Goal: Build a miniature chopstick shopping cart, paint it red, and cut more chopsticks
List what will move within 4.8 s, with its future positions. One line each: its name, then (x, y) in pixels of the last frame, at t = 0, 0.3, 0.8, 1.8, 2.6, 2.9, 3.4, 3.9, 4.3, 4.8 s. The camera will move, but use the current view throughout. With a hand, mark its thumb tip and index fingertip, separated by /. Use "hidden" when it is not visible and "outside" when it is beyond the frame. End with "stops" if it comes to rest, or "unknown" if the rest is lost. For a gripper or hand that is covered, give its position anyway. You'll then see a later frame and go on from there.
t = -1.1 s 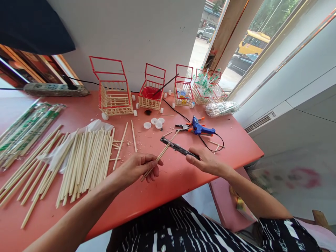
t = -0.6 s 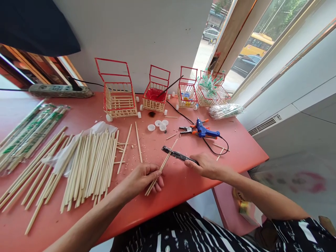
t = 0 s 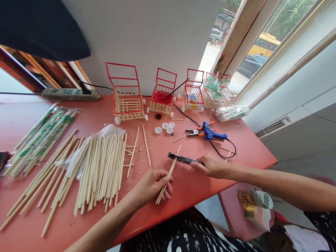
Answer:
black cutting pliers: (184, 160) (184, 160) (183, 160) (183, 159) (184, 160) (185, 159) (197, 144) (186, 133) stops
pair of wooden chopstick pieces: (168, 176) (168, 178) (167, 177) (167, 176) (167, 177) (166, 180) (161, 163) (126, 142) (132, 148) (147, 142)
single wooden chopstick: (133, 151) (133, 151) (133, 151) (133, 151) (133, 151) (133, 151) (133, 151) (133, 151) (135, 150) (153, 133)
left hand: (179, 178)/(172, 184) (178, 179)/(172, 184) (178, 178)/(171, 183) (177, 179)/(171, 183) (178, 179)/(171, 184) (178, 180)/(170, 185) (166, 166)/(164, 165) (133, 148)/(124, 155) (132, 152)/(125, 157) (157, 145)/(148, 149)
right hand: (189, 164)/(204, 170) (188, 164)/(202, 171) (186, 163)/(199, 172) (184, 163)/(202, 172) (185, 167)/(204, 170) (185, 167)/(205, 169) (194, 152)/(202, 166) (183, 140)/(182, 154) stops

